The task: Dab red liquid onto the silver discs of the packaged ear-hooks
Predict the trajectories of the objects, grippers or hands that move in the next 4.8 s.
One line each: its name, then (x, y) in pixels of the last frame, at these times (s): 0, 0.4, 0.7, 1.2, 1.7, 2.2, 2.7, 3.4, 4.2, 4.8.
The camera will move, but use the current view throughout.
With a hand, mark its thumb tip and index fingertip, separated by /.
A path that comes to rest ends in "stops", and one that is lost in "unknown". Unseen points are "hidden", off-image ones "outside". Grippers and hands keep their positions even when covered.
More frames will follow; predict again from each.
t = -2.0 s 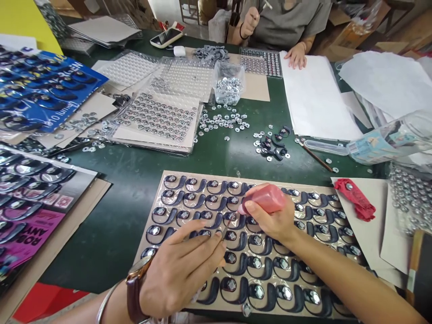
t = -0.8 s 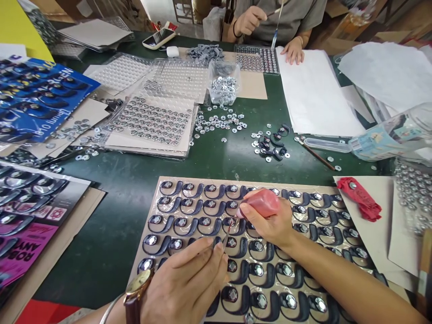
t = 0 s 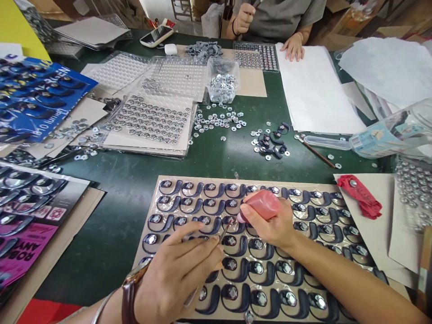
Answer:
red squeeze bottle: (261, 205) (271, 199) (268, 181) (257, 187) (257, 185) (261, 183) (262, 183) (263, 185) (266, 164) (256, 169)
metal tweezers: (221, 238) (213, 234) (220, 221) (227, 218) (227, 216) (227, 216) (227, 215) (222, 218) (221, 210) (228, 200)
left hand: (206, 265)/(226, 257) (204, 244)/(219, 245) (208, 245)/(225, 238) (218, 256)/(230, 241) (216, 257)/(231, 240) (218, 254)/(232, 237) (217, 253)/(232, 238) (207, 238)/(227, 230) (210, 225)/(228, 219) (223, 232)/(234, 218)
right hand: (244, 208)/(245, 211) (251, 207)/(251, 205) (248, 187)/(252, 189) (238, 192)/(241, 188) (240, 188)/(243, 188) (243, 185)/(246, 187) (245, 184)/(246, 190) (246, 186)/(248, 194) (245, 170)/(251, 177) (239, 171)/(242, 172)

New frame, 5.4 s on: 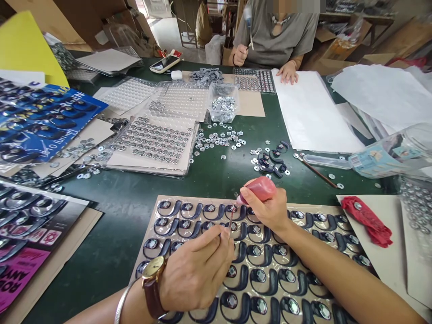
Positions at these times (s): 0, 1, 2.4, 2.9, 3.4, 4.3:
red squeeze bottle: (259, 190) (263, 190) outside hidden hidden (209, 304)
metal tweezers: (229, 224) (226, 224) hidden hidden outside outside
cardboard sheet of packaged ear-hooks: (257, 268) (257, 268) (257, 268) (227, 261) (198, 253) (206, 250)
left hand: (224, 263)/(235, 248) (213, 248)/(234, 240) unknown
right hand: (242, 192)/(244, 196) (247, 189)/(249, 198) outside unknown

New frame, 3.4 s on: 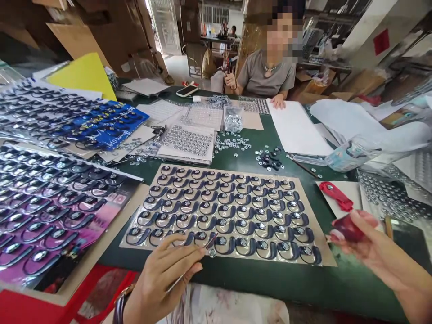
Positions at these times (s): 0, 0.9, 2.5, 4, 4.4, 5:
red squeeze bottle: hidden (241, 222) (247, 218) (246, 227) (252, 200) (240, 203)
metal tweezers: (205, 248) (220, 259) (218, 253) (213, 246) (213, 246) (219, 229)
left hand: (192, 265)/(205, 257) (220, 289)/(223, 279) (214, 279)/(222, 270) (202, 260)/(215, 258) (205, 265)/(217, 257) (216, 249)/(221, 241)

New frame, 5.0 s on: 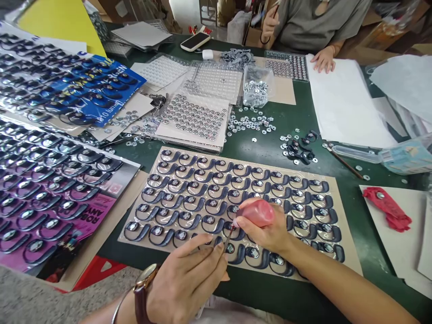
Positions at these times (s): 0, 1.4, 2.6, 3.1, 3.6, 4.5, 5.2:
red squeeze bottle: (257, 214) (262, 209) (266, 190) (260, 192) (263, 190) stops
metal tweezers: (226, 242) (225, 242) (228, 222) stops
left hand: (222, 270)/(229, 261) (219, 266)/(230, 258) (224, 244)/(234, 235) (232, 255)/(237, 244) (232, 254)/(237, 243) (228, 253)/(236, 240) (225, 249)/(235, 238)
right hand: (238, 218)/(241, 219) (246, 210)/(246, 218) (248, 194)/(250, 189) (243, 198)/(244, 194) (248, 191)/(249, 192) (250, 191)/(251, 191) (250, 190)/(250, 197)

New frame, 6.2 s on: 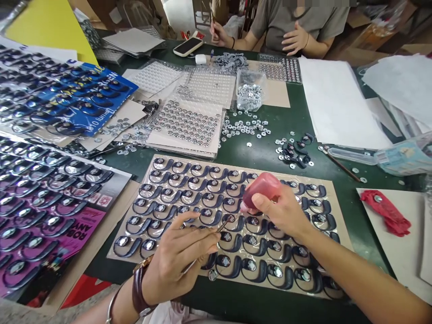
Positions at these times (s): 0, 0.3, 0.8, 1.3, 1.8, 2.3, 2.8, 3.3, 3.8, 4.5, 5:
red squeeze bottle: (261, 192) (257, 182) (251, 186) (254, 183) (254, 184) (281, 157) (272, 156) (265, 154) stops
metal tweezers: (217, 232) (221, 214) (225, 213) (226, 213) (225, 212) (214, 208) (199, 215) (192, 218) (210, 217) (256, 189) (250, 185)
left hand: (207, 245)/(221, 243) (213, 233)/(226, 224) (221, 248)/(231, 233) (222, 244)/(230, 232) (220, 245)/(230, 232) (208, 223)/(220, 210) (204, 216)/(213, 201) (198, 220)/(200, 199) (216, 224)/(221, 204) (231, 222)/(229, 202) (229, 220)/(230, 197)
right hand: (249, 198)/(247, 202) (241, 184)/(244, 183) (236, 191)/(237, 188) (239, 185)/(241, 185) (239, 186)/(241, 185) (263, 163)/(264, 162) (264, 153)/(254, 154) (235, 211)/(225, 211) (233, 225)/(227, 201) (242, 191)/(235, 190) (239, 192)/(231, 190)

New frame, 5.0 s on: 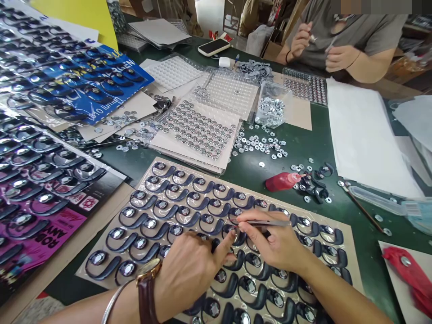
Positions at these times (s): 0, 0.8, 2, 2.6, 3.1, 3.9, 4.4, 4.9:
red squeeze bottle: (281, 182) (281, 182) (281, 182) (281, 182) (281, 182) (279, 201) (267, 215) (265, 216)
metal tweezers: (263, 222) (277, 204) (266, 228) (293, 212) (269, 223) (229, 240) stops
left hand: (228, 254)/(235, 226) (228, 257)/(233, 230) (218, 265)/(232, 235) (226, 266)/(232, 232) (229, 255)/(230, 238) (223, 273)/(239, 254) (223, 266)/(239, 255) (223, 265)/(236, 254)
right hand: (248, 226)/(238, 222) (268, 206)/(258, 207) (250, 227)/(241, 221) (276, 208)/(270, 207) (237, 244)/(230, 231) (273, 203)/(266, 208) (253, 220)/(256, 213) (251, 219)/(254, 212)

